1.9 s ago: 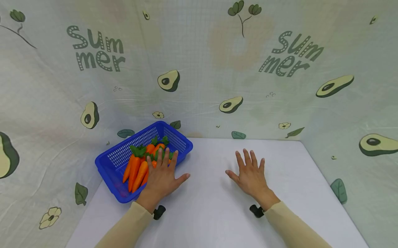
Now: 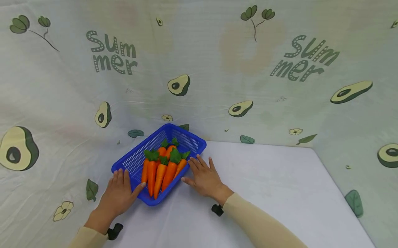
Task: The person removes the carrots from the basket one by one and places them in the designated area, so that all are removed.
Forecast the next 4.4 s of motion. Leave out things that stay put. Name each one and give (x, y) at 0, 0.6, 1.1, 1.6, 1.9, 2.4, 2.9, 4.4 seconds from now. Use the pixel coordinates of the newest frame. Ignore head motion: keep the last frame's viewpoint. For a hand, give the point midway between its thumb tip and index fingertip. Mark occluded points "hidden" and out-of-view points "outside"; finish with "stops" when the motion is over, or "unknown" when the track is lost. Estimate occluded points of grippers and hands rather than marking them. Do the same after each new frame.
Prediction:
blue plastic basket: (159, 164) (164, 164) (177, 166) (200, 167) stops
orange toy carrot: (152, 176) (154, 177) (170, 180) (197, 184) stops
orange toy carrot: (145, 172) (146, 174) (161, 179) (187, 184) (189, 183) (188, 183) (189, 184) (185, 182)
orange toy carrot: (162, 152) (163, 153) (170, 156) (186, 160) (187, 159) (186, 159) (186, 159) (183, 158)
left hand: (132, 180) (129, 167) (144, 177) (175, 187) (181, 185) (178, 182) (177, 183) (175, 183)
right hand: (185, 172) (175, 177) (197, 171) (229, 167) (232, 165) (232, 165) (232, 166) (188, 156)

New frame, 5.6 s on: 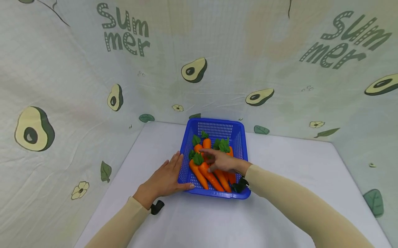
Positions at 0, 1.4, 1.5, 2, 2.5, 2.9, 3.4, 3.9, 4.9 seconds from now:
orange toy carrot: (210, 176) (203, 170) (204, 171) (204, 162) (209, 154) (216, 149) (228, 145) (243, 143) (270, 145)
right hand: (204, 163) (199, 164) (198, 164) (201, 153) (209, 145) (218, 140) (230, 137) (246, 134) (274, 136)

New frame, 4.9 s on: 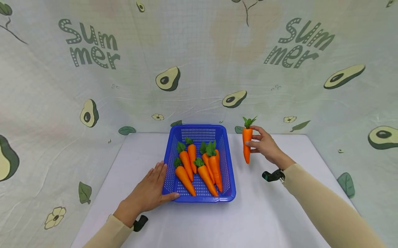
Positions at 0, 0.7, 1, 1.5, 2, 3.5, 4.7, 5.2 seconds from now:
orange toy carrot: (247, 144) (247, 148) (244, 151) (241, 154) stops
right hand: (250, 135) (249, 140) (246, 143) (242, 147) (241, 149) (249, 136) (181, 169) (181, 174)

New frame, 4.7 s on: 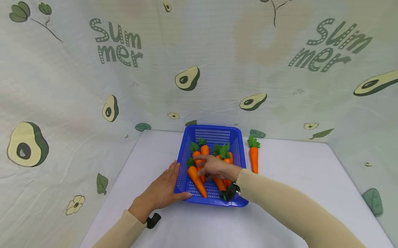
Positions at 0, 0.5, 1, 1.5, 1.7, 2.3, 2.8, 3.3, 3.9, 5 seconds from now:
orange toy carrot: (197, 180) (197, 180) (197, 180) (196, 180) (196, 179) (195, 179) (193, 174) (196, 168) (206, 161) (241, 143)
right hand: (195, 168) (195, 174) (195, 173) (196, 176) (195, 176) (191, 172) (191, 167) (194, 160) (206, 153) (246, 135)

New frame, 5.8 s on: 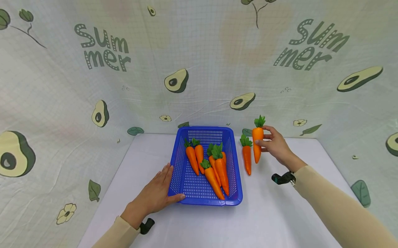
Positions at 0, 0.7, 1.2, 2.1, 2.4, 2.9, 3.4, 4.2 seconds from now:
orange toy carrot: (257, 143) (263, 154) (260, 158) (257, 159) (257, 159) (258, 159) (256, 159) (255, 158)
right hand: (261, 134) (267, 146) (263, 151) (261, 153) (262, 153) (264, 155) (263, 156) (248, 135)

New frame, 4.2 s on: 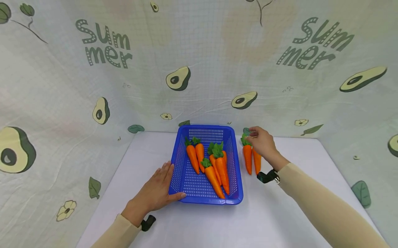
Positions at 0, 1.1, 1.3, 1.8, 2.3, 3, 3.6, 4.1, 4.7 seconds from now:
orange toy carrot: (193, 158) (193, 158) (193, 158) (189, 158) (186, 161) (184, 162) (185, 154) (193, 150) (206, 146)
right hand: (250, 134) (190, 139) (190, 143) (189, 148) (187, 153) (184, 154) (186, 145) (194, 140) (209, 135)

